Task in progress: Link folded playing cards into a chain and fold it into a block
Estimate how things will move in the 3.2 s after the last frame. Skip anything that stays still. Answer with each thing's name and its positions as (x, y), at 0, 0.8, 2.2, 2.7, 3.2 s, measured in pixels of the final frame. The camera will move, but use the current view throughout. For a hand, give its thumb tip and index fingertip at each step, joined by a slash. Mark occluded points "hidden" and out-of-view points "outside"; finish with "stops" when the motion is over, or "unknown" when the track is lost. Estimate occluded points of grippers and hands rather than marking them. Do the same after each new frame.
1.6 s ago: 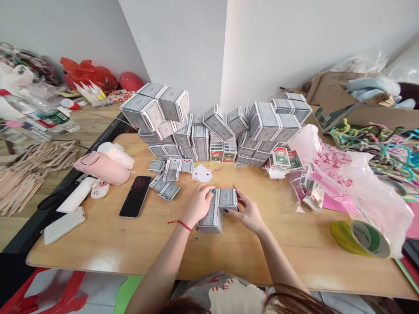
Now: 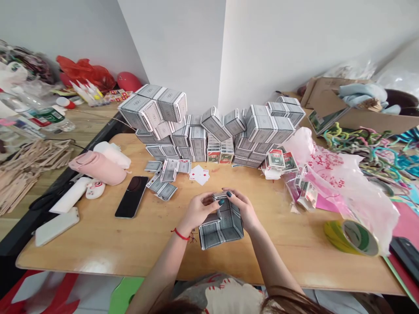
L-shaped folded playing card block: (221, 222) (221, 213) (217, 197) stops
left hand: (221, 204)/(221, 196) (204, 195)/(211, 201) (206, 188)/(198, 175) unknown

